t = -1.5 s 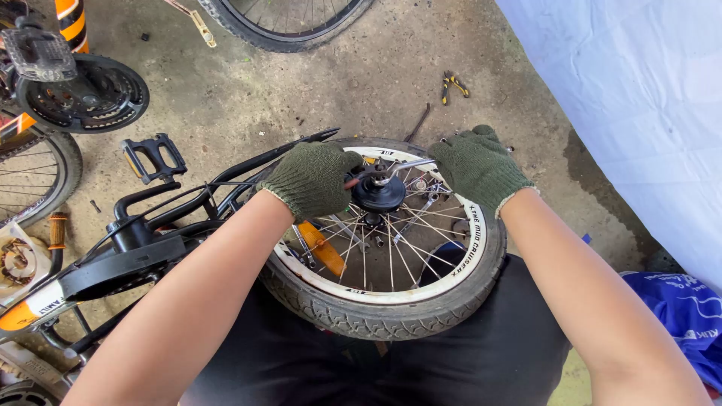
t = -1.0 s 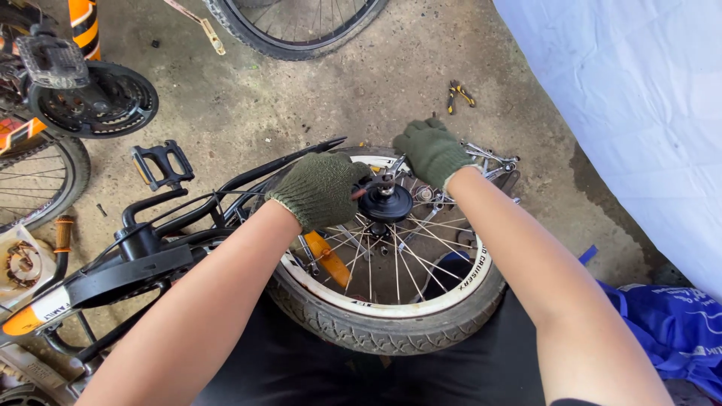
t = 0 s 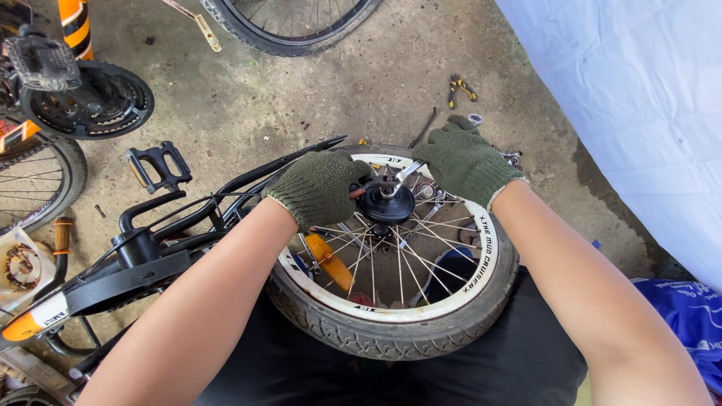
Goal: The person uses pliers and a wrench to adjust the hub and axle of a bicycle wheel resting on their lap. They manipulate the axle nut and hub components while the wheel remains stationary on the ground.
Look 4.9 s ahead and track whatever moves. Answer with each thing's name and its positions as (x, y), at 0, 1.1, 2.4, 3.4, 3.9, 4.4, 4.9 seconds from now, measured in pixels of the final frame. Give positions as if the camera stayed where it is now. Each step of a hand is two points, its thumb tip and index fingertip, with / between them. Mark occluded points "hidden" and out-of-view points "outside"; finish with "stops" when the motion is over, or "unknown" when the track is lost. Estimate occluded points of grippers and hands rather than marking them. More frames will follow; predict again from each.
long silver wrench: (429, 157) (436, 158) (441, 159) (409, 157) (408, 154) (358, 148) (321, 156)
left hand: (356, 201)/(359, 175) (361, 196)/(361, 177) (365, 201)/(357, 186) (360, 195)/(360, 181) (359, 192)/(360, 180) (362, 197)/(360, 182) (374, 198)/(349, 192)
right hand: (429, 163)/(424, 158) (432, 168)/(428, 165) (430, 172)/(423, 162) (409, 143)/(422, 107) (400, 137)/(414, 137) (333, 123)/(337, 121) (309, 165)/(314, 141)

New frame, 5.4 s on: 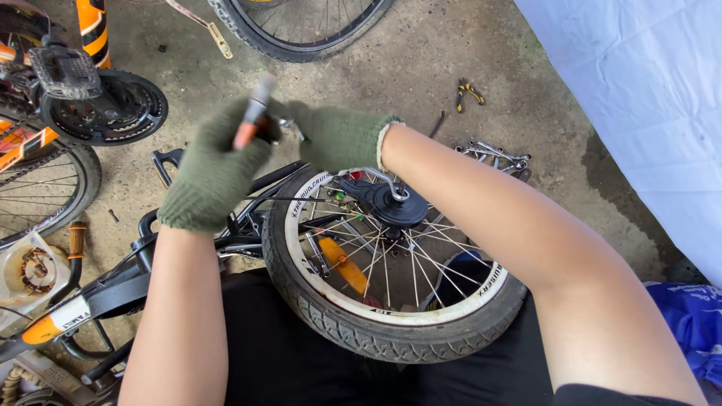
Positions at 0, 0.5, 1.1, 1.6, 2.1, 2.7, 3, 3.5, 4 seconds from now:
orange-handled pliers: (253, 115) (338, 139) (391, 137) (430, 148) (485, 116) (494, 108) (493, 110) (451, 142) (468, 96)
long silver wrench: (347, 159) (451, 245) hidden hidden hidden hidden hidden hidden hidden
left hand: (267, 149)/(279, 112) (337, 166)/(349, 142) (417, 147)/(404, 119) (453, 174)/(456, 155) (399, 194)/(416, 144) (409, 210)/(412, 170) (394, 209)/(418, 168) (409, 208)/(410, 170) (401, 211)/(409, 171)
right hand: (306, 155)/(303, 137) (410, 232)/(411, 230) (617, 172)/(600, 146) (466, 161)/(454, 154) (526, 139)/(502, 156) (531, 134)/(502, 148) (528, 132)/(502, 149) (460, 165)/(451, 174) (488, 132)/(481, 134)

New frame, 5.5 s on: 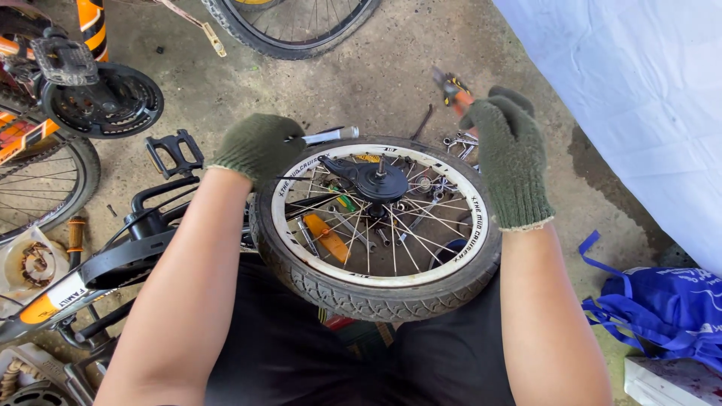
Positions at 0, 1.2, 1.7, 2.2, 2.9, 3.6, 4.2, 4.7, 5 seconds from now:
orange-handled pliers: (457, 96) (410, 138) (412, 147) (435, 133) (428, 152) (418, 163) (401, 175) (401, 181) (403, 182)
small silvery-white tube: (327, 136) (194, 154) (316, 118) (383, 125) hidden hidden hidden hidden hidden
left hand: (305, 143)/(303, 137) (162, 179)/(166, 165) (299, 126)/(299, 123) (366, 127)/(382, 123) (374, 143)/(386, 143) (364, 150)/(383, 144) (374, 185)/(381, 140) stops
right hand: (474, 111)/(463, 122) (428, 149)/(427, 154) (421, 156)/(425, 154) (443, 139)/(443, 144) (439, 159)/(438, 156) (439, 171)/(432, 171) (414, 189)/(415, 185) (399, 213)/(407, 166) (401, 202)/(408, 173)

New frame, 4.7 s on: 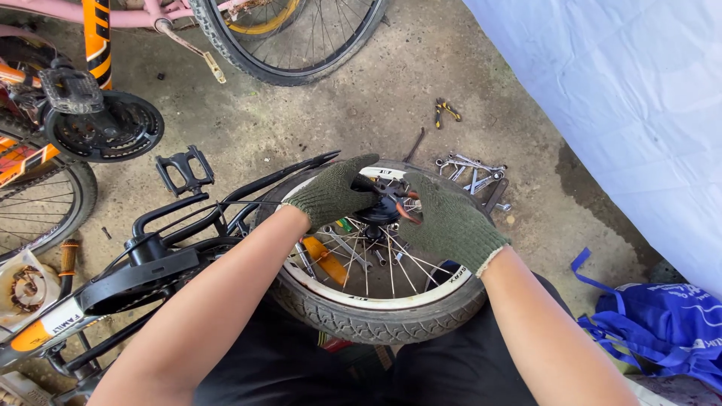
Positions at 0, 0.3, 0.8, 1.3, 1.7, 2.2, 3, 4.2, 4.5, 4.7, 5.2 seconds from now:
orange-handled pliers: (397, 200) (399, 200) (401, 199) (402, 198) (402, 198) (403, 198) (410, 174) (407, 149) stops
left hand: (375, 204)/(377, 161) (377, 204)/(380, 159) (374, 205)/(384, 167) (375, 201)/(383, 169) (387, 203)/(384, 159) (381, 206)/(393, 166) (390, 189)/(405, 148) (417, 165)/(422, 128) (420, 165)/(423, 126) (417, 173)/(419, 127) (410, 176)/(418, 156)
right hand: (396, 230)/(402, 186) (398, 220)/(403, 191) (402, 219)/(403, 188) (404, 218)/(402, 187) (406, 219)/(404, 187) (407, 221)/(404, 189) (408, 148)/(431, 121) (384, 204)/(384, 189) (385, 195)/(389, 189) (389, 198)/(386, 193) (381, 195)/(389, 193)

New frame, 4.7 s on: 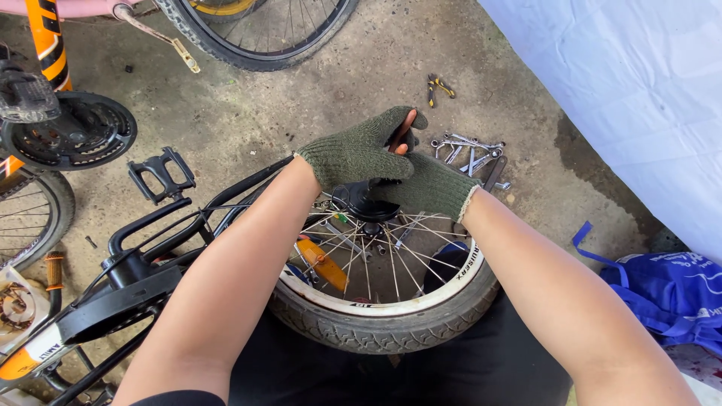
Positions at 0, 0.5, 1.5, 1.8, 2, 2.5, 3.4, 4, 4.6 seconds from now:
orange-handled pliers: (400, 135) (401, 136) (382, 154) (347, 117) (325, 127) (354, 159) (354, 168) stops
left hand: (415, 164)/(414, 111) (408, 168)/(415, 145) (395, 136)/(404, 124) (363, 96)/(365, 70) (327, 111)/(341, 96) (357, 182)/(350, 171) (360, 174)/(342, 180) (356, 176)/(344, 181) (364, 179)/(347, 185)
right hand: (386, 191)/(382, 184) (377, 188)/(385, 184) (371, 192)/(392, 195) (368, 200)/(372, 188) (366, 201)/(371, 182) (368, 205)/(369, 179) (361, 243)/(359, 197) (353, 227)/(357, 186) (377, 231)/(362, 173)

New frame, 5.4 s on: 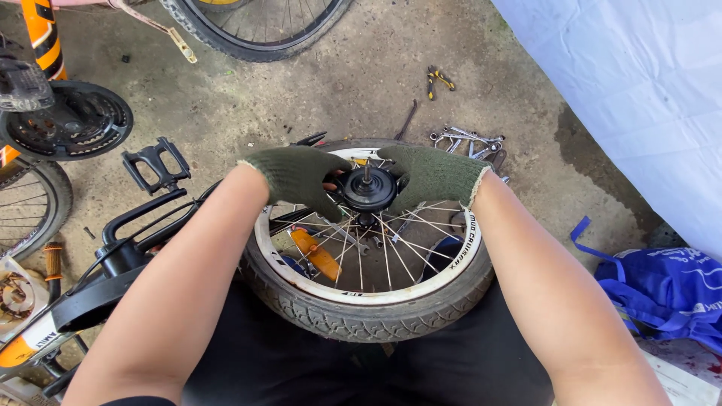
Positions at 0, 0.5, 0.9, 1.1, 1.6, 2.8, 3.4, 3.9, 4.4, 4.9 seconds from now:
orange-handled pliers: (334, 184) (343, 190) (343, 182) (343, 181) (341, 180) (340, 175) (335, 171) (335, 171) (332, 170) (329, 165)
left hand: (331, 218)/(349, 187) (356, 211)/(354, 181) (350, 208)/(355, 181) (350, 202)/(355, 175) (347, 214)/(359, 178) (347, 212)/(349, 183) (345, 202)/(338, 177) (338, 204)/(338, 182) (335, 203)/(347, 170) (331, 179)/(333, 170)
right hand: (398, 214)/(378, 151) (385, 209)/(374, 184) (397, 213)/(381, 180) (396, 210)/(380, 163) (389, 205)/(382, 173) (372, 183)/(378, 169) (375, 184)/(376, 173) (368, 162)/(378, 172) (369, 170)/(379, 177) (376, 171)/(372, 162)

